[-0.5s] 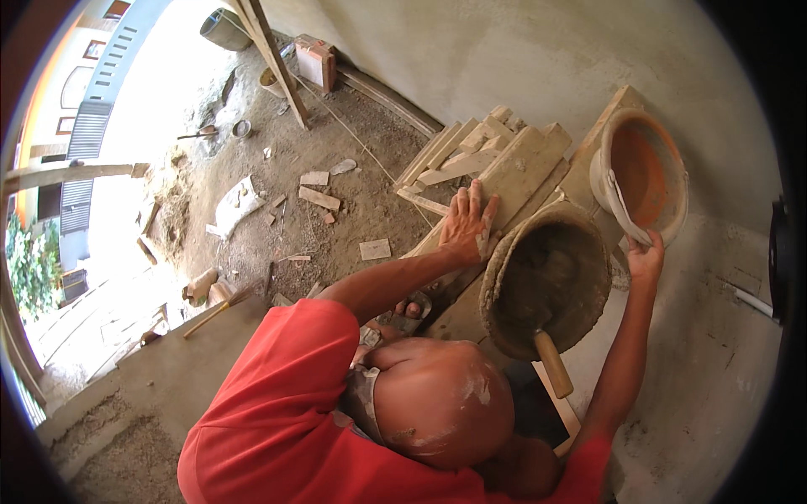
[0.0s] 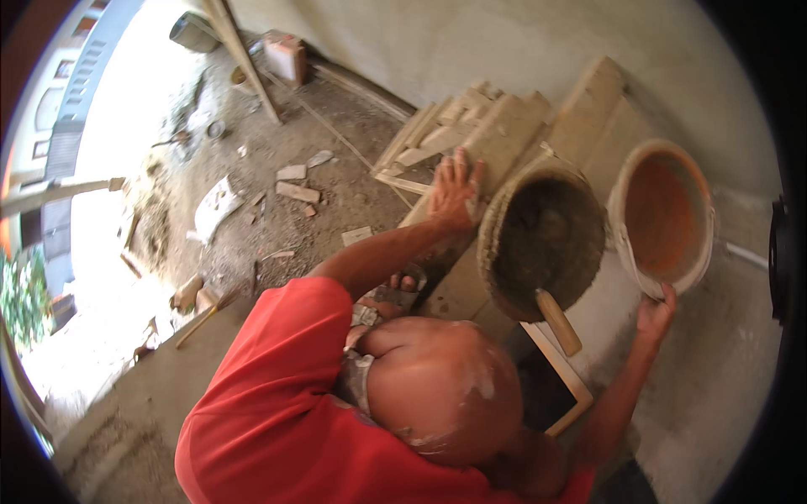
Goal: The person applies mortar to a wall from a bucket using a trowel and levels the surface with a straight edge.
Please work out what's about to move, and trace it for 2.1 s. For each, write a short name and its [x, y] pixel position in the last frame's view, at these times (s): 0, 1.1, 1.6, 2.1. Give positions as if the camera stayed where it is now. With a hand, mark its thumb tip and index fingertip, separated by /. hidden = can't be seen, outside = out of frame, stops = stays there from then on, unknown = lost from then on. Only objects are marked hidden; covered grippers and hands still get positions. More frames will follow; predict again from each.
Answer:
orange plastic bucket: [662, 219] [646, 263] stops
right hand: [664, 283]/[663, 271] [654, 340]/[661, 329] [653, 342]/[661, 337] [658, 340]/[666, 331]

